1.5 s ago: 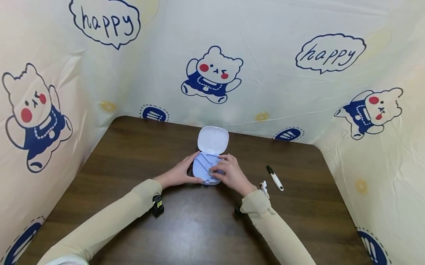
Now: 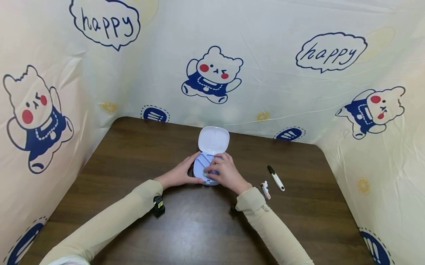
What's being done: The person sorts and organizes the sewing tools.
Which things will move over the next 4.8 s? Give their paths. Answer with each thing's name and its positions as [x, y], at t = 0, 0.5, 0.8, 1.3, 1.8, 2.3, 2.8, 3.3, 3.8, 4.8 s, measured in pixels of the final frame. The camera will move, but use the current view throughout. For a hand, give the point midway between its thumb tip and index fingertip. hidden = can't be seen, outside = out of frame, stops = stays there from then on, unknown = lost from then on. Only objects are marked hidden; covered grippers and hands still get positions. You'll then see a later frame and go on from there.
right hand: [200, 175] [201, 176] [202, 175] [205, 175] [218, 170] [232, 173] [243, 177] [253, 182] [261, 188] [259, 194]

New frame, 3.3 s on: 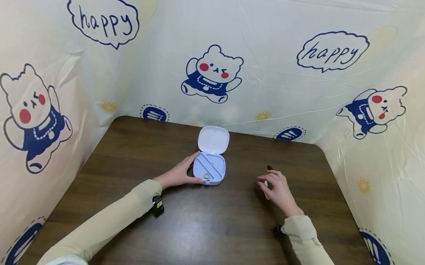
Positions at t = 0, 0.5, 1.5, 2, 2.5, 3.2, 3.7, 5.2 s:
pale pink needle case: [266, 195] [266, 195] [263, 191] [261, 190] [262, 191] [262, 193] [260, 192] [242, 177]
right hand: [253, 182] [261, 188] [259, 194] [258, 194] [259, 195] [262, 198] [260, 198] [241, 183]

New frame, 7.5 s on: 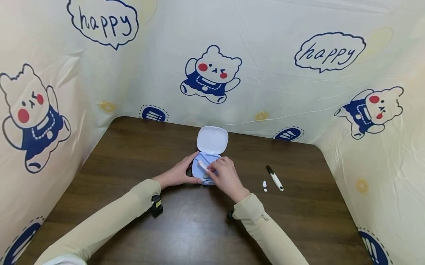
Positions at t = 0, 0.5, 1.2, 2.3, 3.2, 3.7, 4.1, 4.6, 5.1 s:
right hand: [201, 172] [198, 170] [192, 170] [191, 173] [212, 170] [230, 172] [243, 173] [259, 176] [272, 182]

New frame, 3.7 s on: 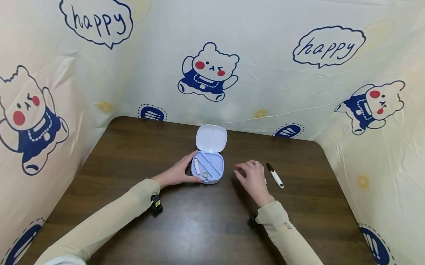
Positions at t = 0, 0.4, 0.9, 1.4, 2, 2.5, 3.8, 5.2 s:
black and white thread snips: [275, 175] [275, 175] [275, 175] [275, 175] [272, 176] [271, 176] [264, 172] [234, 165]
right hand: [229, 170] [242, 171] [259, 174] [271, 179] [274, 184] [276, 186] [270, 182] [244, 173]

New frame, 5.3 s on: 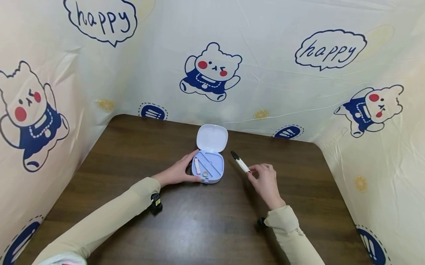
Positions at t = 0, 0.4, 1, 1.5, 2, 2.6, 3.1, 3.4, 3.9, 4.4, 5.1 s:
black and white thread snips: [241, 163] [234, 162] [224, 162] [214, 163] [209, 163] stops
right hand: [242, 172] [234, 170] [225, 170] [216, 171] [211, 170] [209, 171] [210, 172] [210, 173] [210, 173] [215, 172] [233, 174]

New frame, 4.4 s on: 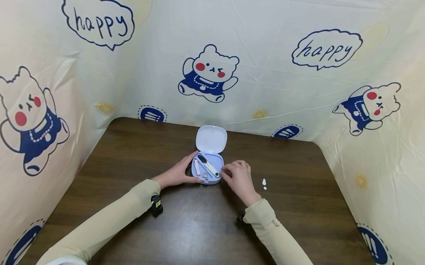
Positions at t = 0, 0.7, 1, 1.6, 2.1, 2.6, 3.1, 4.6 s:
small white needle threader: [264, 182] hidden hidden hidden [264, 181] [263, 180] [264, 180] [252, 174]
right hand: [215, 173] [233, 174] [242, 176] [257, 179] [260, 184] [260, 183] [261, 183] [248, 175]

